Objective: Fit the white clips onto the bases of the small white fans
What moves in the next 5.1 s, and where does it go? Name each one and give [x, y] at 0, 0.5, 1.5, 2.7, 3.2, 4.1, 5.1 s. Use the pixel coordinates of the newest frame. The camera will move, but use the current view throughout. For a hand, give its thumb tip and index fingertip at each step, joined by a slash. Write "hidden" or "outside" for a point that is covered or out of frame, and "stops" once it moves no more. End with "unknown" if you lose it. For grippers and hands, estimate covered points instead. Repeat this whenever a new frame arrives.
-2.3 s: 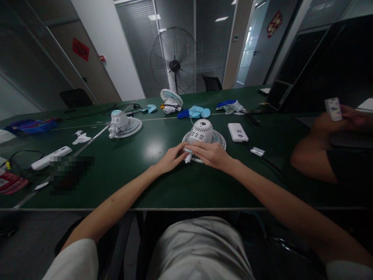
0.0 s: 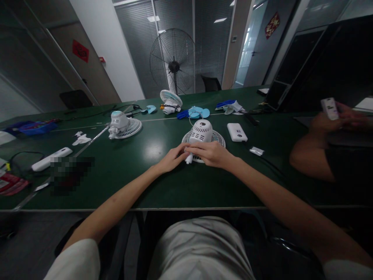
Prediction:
right hand: [198, 155]/[186, 149] [192, 151]/[185, 143] [192, 150]/[195, 150] [192, 151]/[195, 150] [194, 154]/[191, 146] [192, 152]/[194, 150] [195, 155]/[190, 146]

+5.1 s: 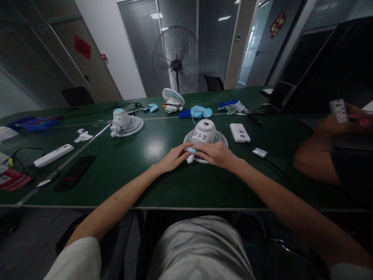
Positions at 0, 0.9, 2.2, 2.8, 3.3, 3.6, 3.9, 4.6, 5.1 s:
small white fan: [205, 139] [205, 139] [205, 139] [165, 121] [159, 117] stops
white clip with light blue knob: [191, 154] [191, 153] [191, 152] [160, 127] [161, 119] stops
left hand: [191, 153]/[194, 146] [191, 153]/[195, 147] [193, 155]/[193, 148] [160, 128]/[157, 125] [138, 127]/[131, 120] [120, 134]/[115, 126] [123, 132]/[118, 126] [126, 131]/[123, 125] [127, 132]/[126, 126]
right hand: [198, 155]/[192, 146] [197, 154]/[193, 146] [196, 150]/[200, 155] [197, 150]/[201, 158] [199, 149]/[203, 157] [198, 151]/[202, 158] [197, 151]/[201, 160] [200, 144]/[200, 135] [204, 147]/[202, 137]

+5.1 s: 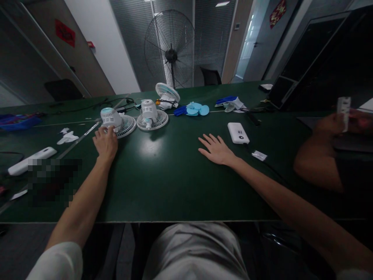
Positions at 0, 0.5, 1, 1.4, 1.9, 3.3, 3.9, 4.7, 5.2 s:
small white fan with blue cap: [117, 123] [117, 121] [117, 123] [117, 123] [119, 132] [196, 138] stops
small white knob: hidden [129, 134] [132, 140] [132, 140] [136, 142] [191, 167] [199, 150] [197, 154] [195, 151]
white plastic clip: hidden hidden hidden hidden hidden [182, 166] [185, 156] [185, 160] [183, 159]
left hand: [116, 134]/[114, 127] [121, 134]/[117, 128] [121, 132]/[116, 129] [118, 131]/[113, 128] [124, 142]/[122, 138] [180, 172]/[188, 160] [185, 170]/[186, 163] [184, 167]/[190, 158] [182, 165]/[188, 156]

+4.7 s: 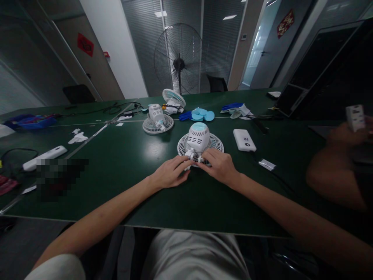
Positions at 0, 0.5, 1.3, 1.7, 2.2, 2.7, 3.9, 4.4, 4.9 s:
small white knob: [200, 159] [198, 157] [196, 157] [195, 158] stops
left hand: [187, 172]/[194, 163] [185, 170]/[191, 161] [187, 171]/[192, 161] [191, 164]/[195, 153] stops
right hand: [198, 163]/[202, 161] [198, 162]/[201, 161] [198, 159]/[196, 158] [198, 163]/[196, 159] [200, 164]/[195, 158] [199, 161]/[197, 157] [196, 159]/[196, 165] [196, 163]/[195, 160] [197, 165]/[194, 158]

